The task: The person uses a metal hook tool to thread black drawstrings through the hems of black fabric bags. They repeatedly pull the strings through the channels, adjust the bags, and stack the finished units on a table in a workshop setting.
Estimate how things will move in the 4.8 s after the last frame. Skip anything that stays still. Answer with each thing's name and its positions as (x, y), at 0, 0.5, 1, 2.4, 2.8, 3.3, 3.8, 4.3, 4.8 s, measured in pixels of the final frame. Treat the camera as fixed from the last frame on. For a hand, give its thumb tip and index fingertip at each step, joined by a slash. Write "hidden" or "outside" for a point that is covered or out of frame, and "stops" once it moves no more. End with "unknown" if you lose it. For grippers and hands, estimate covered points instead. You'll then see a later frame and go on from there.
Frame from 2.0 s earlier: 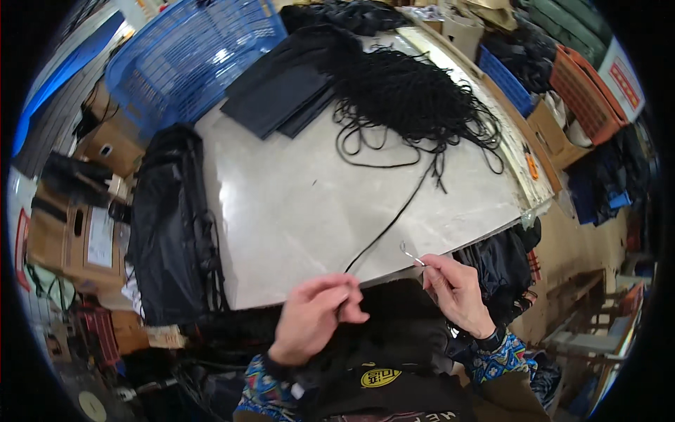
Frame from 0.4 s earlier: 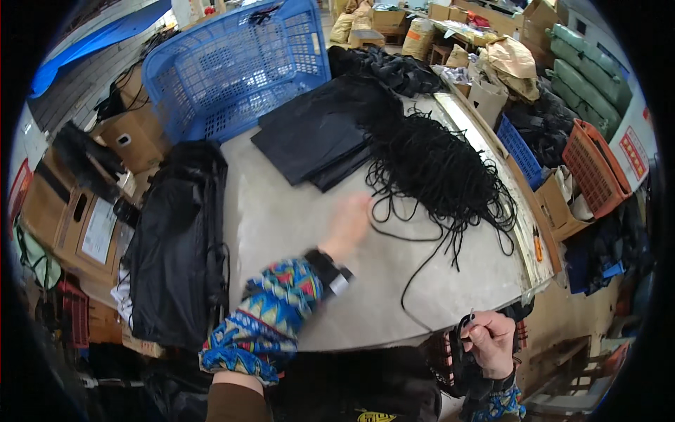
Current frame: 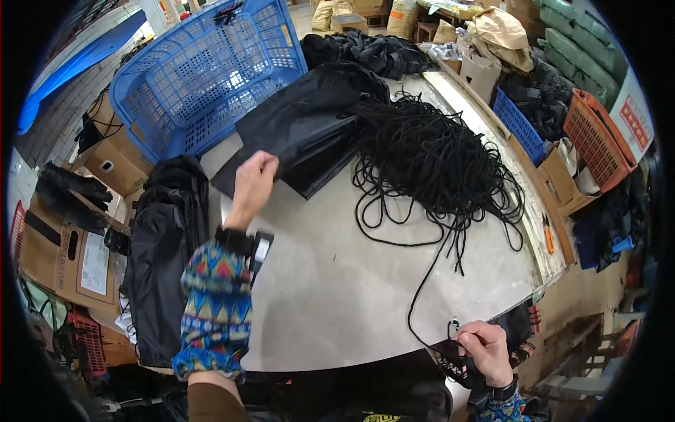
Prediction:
metal hook tool: (457, 333) (429, 350) (396, 374) (414, 399) (413, 398) (398, 363) (309, 336) (290, 309) (554, 300)
black fabric bag: (295, 121) (308, 289) (313, 302) (319, 313) (318, 310) (312, 289) (316, 291) (322, 282) (403, 255)
black drawstring: (419, 289) (413, 307) (433, 323) (431, 331) (431, 327) (467, 317) (443, 334) (430, 334) (507, 314)
left hand: (275, 168)/(276, 164) (341, 364)/(334, 351) (352, 384)/(351, 382) (341, 374)/(349, 376) (355, 378)/(359, 378) (361, 364)/(364, 377) (345, 356)/(355, 370) (362, 353)/(363, 348) (325, 348)/(337, 333)
right hand: (461, 334)/(454, 337) (437, 362)/(434, 351) (402, 380)/(393, 377) (383, 394)/(387, 389) (374, 392)/(377, 388) (421, 373)/(417, 365) (403, 380)/(402, 372) (389, 377)/(388, 377) (578, 294)/(563, 284)

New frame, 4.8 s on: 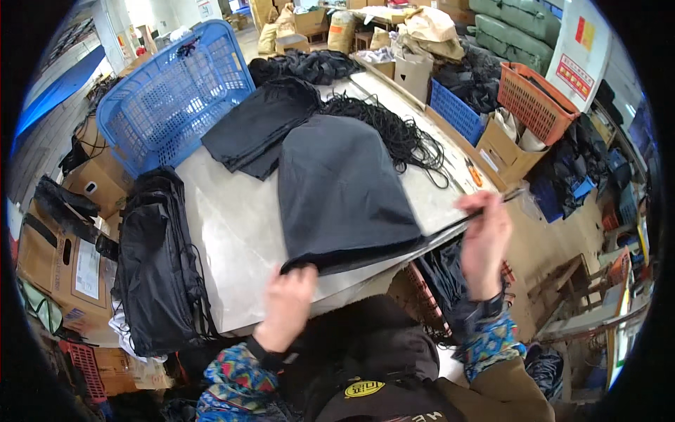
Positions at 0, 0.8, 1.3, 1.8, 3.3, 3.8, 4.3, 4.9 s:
metal hook tool: (485, 207) (377, 285) (375, 284) (381, 301) (292, 260) (365, 225) (434, 215) (532, 199)
black fabric bag: (343, 192) (315, 212) (316, 213) (319, 214) (345, 214) (385, 182) (411, 218) (376, 235)
black drawstring: (445, 228) (373, 280) (367, 286) (369, 287) (362, 290) (335, 215) (405, 235) (511, 266)
left hand: (297, 286)/(305, 271) (356, 296)/(354, 295) (353, 288)/(358, 292) (351, 284)/(358, 285) (348, 285)/(355, 304) (376, 281)/(372, 283) (337, 271)/(334, 278) (274, 213)/(282, 217)
right hand: (507, 196)/(489, 192) (367, 291)/(365, 292) (380, 289)/(378, 286) (376, 307)/(374, 298) (378, 292)/(374, 287) (373, 230)/(370, 214) unknown

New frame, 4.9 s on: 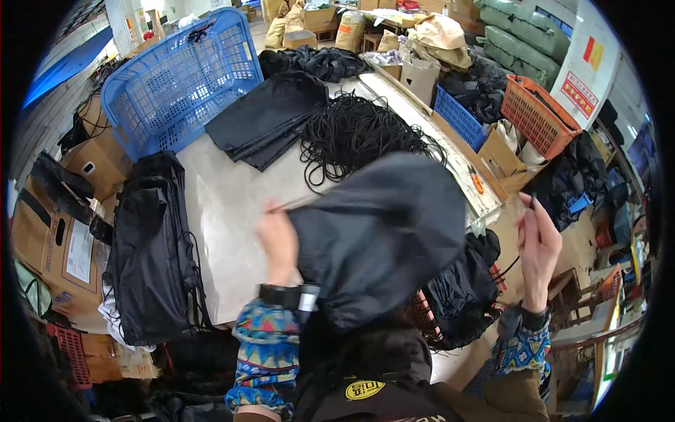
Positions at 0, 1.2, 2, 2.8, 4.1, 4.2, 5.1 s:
metal hook tool: (530, 206) (342, 260) (372, 206) (376, 272) (414, 203) (410, 218) (423, 204)
black fabric bag: (374, 234) (262, 249) (239, 269) (269, 216) stops
black drawstring: (508, 268) (237, 341) (168, 350) (221, 303) stops
pile of black drawstrings: (361, 135) (361, 135) (369, 135) (367, 165) (367, 158) stops
left hand: (276, 207)/(282, 212) (223, 312)/(225, 314) (180, 337)/(172, 334) (310, 296)/(307, 288) (284, 342)/(277, 329) (284, 301)/(271, 282) (387, 259)/(383, 258)
right hand: (530, 215)/(521, 200) (352, 266)/(343, 251) (347, 204)/(341, 193) (383, 271)/(366, 251) (410, 214)/(419, 208) (418, 217)/(424, 212) (418, 208)/(425, 207)

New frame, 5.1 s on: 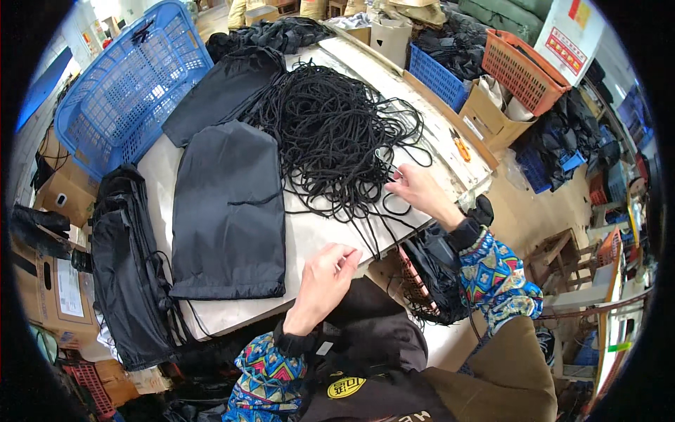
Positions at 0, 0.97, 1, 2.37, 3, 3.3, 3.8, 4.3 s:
metal hook tool: (399, 179) (406, 211) (403, 212) (393, 258) (353, 301) (398, 307) (338, 309) (333, 315)
black drawstring: (364, 237) (347, 237) (346, 238) (334, 273) (332, 284) (237, 317) (258, 275) (259, 275)
left hand: (358, 253)/(355, 252) (358, 245)/(365, 244) (359, 244)/(365, 244) (343, 314)/(327, 321) (301, 330)/(305, 322) unknown
right hand: (393, 185)/(401, 181) (368, 227)/(370, 227) (367, 228)/(369, 228) (373, 257)/(366, 235) (337, 323)/(329, 321) (354, 288)/(340, 290) (351, 317)/(342, 315) (351, 319)/(337, 314)

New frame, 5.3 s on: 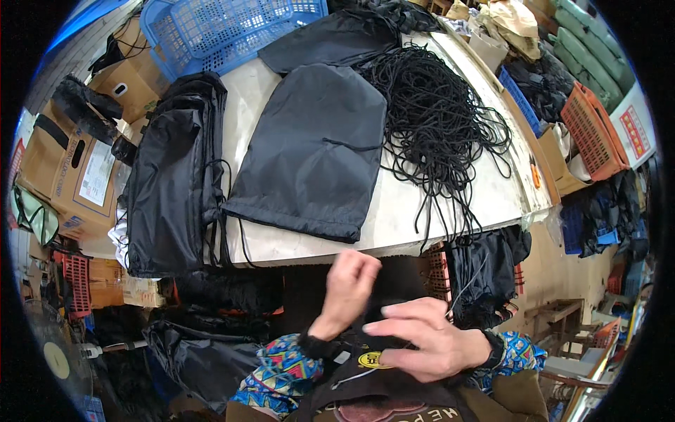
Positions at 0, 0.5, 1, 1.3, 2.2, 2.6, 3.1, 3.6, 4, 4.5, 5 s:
metal hook tool: (374, 369) (417, 318) (385, 232) (378, 241) (432, 276) (393, 231) (377, 222) (307, 179) (359, 144) (601, 188) (556, 229)
black fabric bag: (312, 153) (312, 153) (321, 162) (324, 166) (317, 167) (298, 164) (301, 159) (359, 146) (385, 129) (431, 123) (330, 163)
black drawstring: (244, 243) (244, 243) (253, 255) hidden hidden hidden hidden (268, 222) (337, 203) (365, 255) (254, 259)
black drawstring: (422, 245) (399, 255) (398, 242) (372, 220) (383, 248) (354, 224) (409, 229) (392, 224) (425, 240) (545, 188) (386, 200)
left hand: (373, 265)/(372, 268) (340, 229)/(347, 243) (333, 229)/(338, 243) (352, 242)/(357, 252) (352, 232)/(353, 235) (297, 204)/(306, 221) (291, 195)/(310, 213) (374, 206)/(382, 219) (412, 225)/(399, 238) (361, 210)/(362, 204) (300, 311)/(314, 285)
right hand: (394, 358)/(388, 351) (426, 326)/(429, 319) (383, 248)/(384, 250) (372, 251)/(376, 249) (402, 274)/(397, 260) (441, 250)/(435, 235) (440, 241)/(434, 232) (406, 231)/(404, 224) (430, 130)/(426, 114) (611, 191)/(601, 180) (573, 213)/(568, 208)

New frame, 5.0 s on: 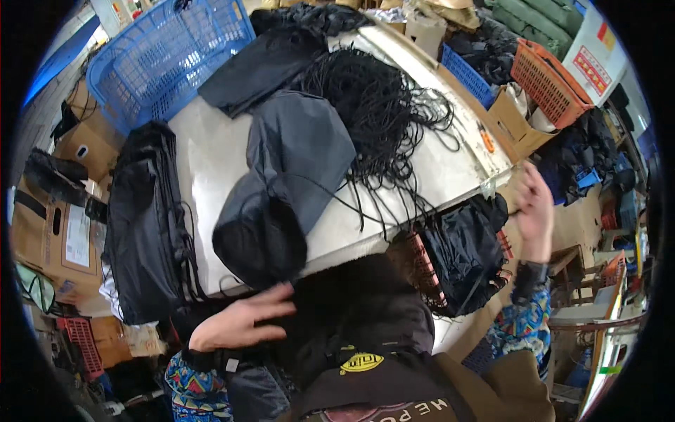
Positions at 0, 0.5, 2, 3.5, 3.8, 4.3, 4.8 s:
metal hook tool: (524, 190) (338, 183) (355, 225) (409, 266) (405, 263) (355, 251) (357, 251)
black fabric bag: (283, 179) (279, 188) (273, 172) (279, 168) (281, 167) (286, 176) (290, 166)
black drawstring: (343, 203) (282, 223) (335, 252) (327, 232) (331, 235) (349, 248) (359, 250)
left hand: (279, 323)/(286, 296) (287, 283)/(250, 278) (264, 265)/(283, 265) (300, 232)/(306, 237) (311, 236)/(316, 239) (321, 239)/(326, 251) (314, 230)/(329, 243)
right hand: (538, 169)/(532, 165) (323, 197)/(335, 191) (331, 241)/(348, 222) (349, 253)/(346, 248) (344, 254)/(343, 248) (366, 259)/(360, 247) (377, 252)/(374, 245)

